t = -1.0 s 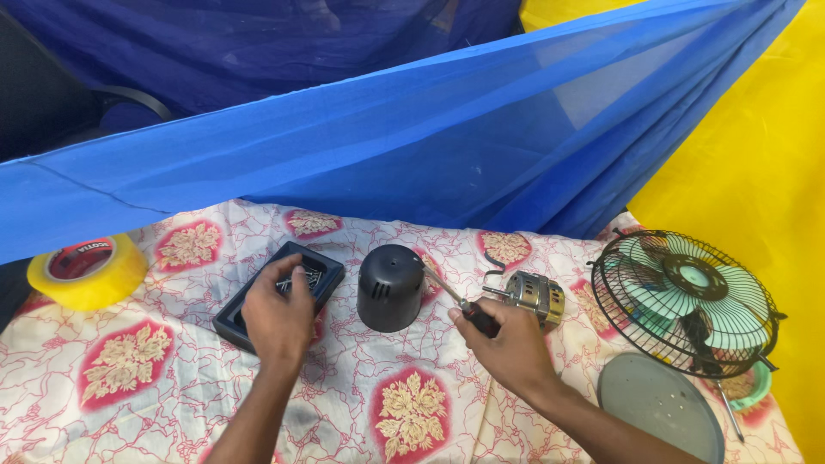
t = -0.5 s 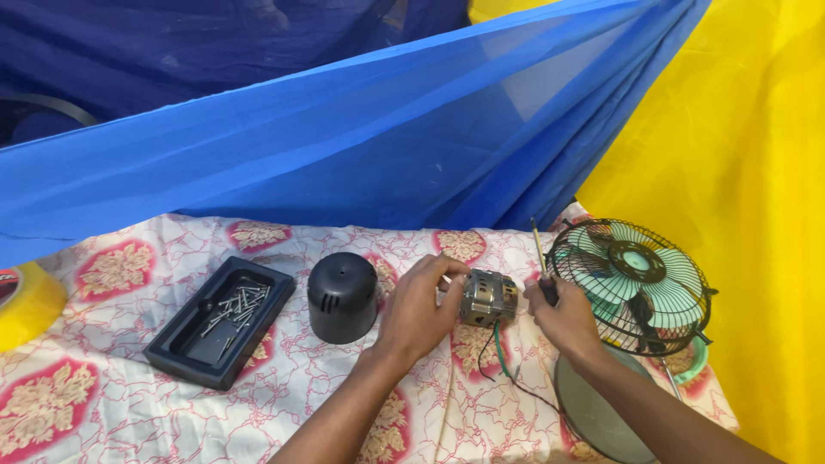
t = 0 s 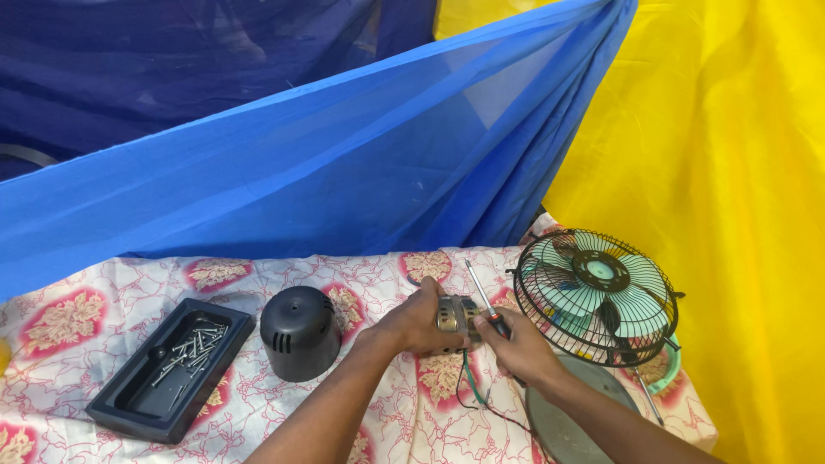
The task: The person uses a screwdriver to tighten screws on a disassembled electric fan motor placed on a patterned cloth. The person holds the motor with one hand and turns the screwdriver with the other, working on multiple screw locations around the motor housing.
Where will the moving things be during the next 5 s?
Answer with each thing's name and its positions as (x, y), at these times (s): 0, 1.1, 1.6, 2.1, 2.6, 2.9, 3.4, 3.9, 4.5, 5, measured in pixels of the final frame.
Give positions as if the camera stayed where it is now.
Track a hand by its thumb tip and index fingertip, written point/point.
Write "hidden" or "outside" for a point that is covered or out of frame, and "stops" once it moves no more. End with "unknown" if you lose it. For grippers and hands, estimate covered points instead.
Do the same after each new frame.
screwdriver with dark handle: (487, 302) (474, 313) (477, 320) (530, 313) (530, 317) (525, 315) (528, 315) (530, 314) (529, 320) (528, 322)
left hand: (466, 348)/(439, 296) (459, 359)/(437, 288) (472, 351)/(450, 297) (472, 348)/(447, 281) (465, 334)/(444, 288) (468, 335)/(441, 287) (478, 334)/(444, 285) (482, 335)/(445, 283) (457, 329)/(435, 282) (456, 330)/(433, 282)
right hand: (479, 321)/(481, 331) (472, 337)/(479, 334) (479, 347)/(484, 328) (539, 323)/(528, 315) (544, 326)/(526, 313) (538, 326)/(523, 312) (541, 324)/(527, 316) (546, 327)/(535, 310) (544, 324)/(528, 323) (543, 334)/(534, 325)

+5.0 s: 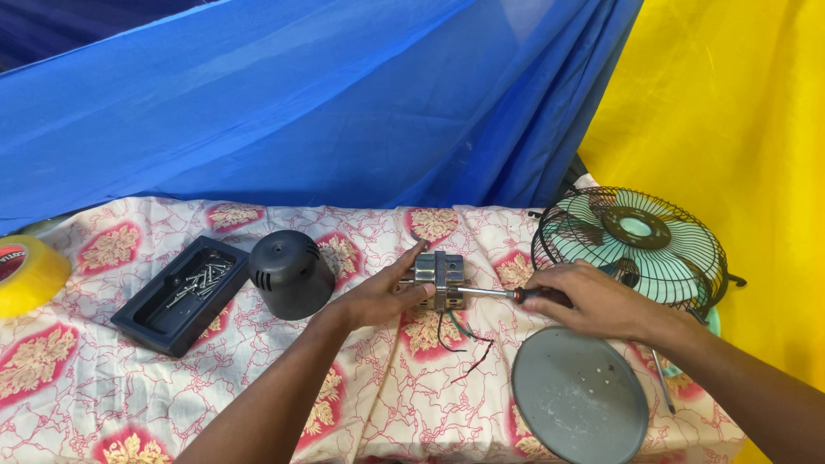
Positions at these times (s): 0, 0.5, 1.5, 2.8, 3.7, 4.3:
screwdriver with dark handle: (513, 294) (507, 287) (508, 293) (498, 293) stops
right hand: (525, 307)/(523, 299) (521, 302)/(523, 294) (512, 313)/(535, 289) (502, 310)/(523, 287) (495, 314)/(510, 304) (508, 312)/(510, 298)

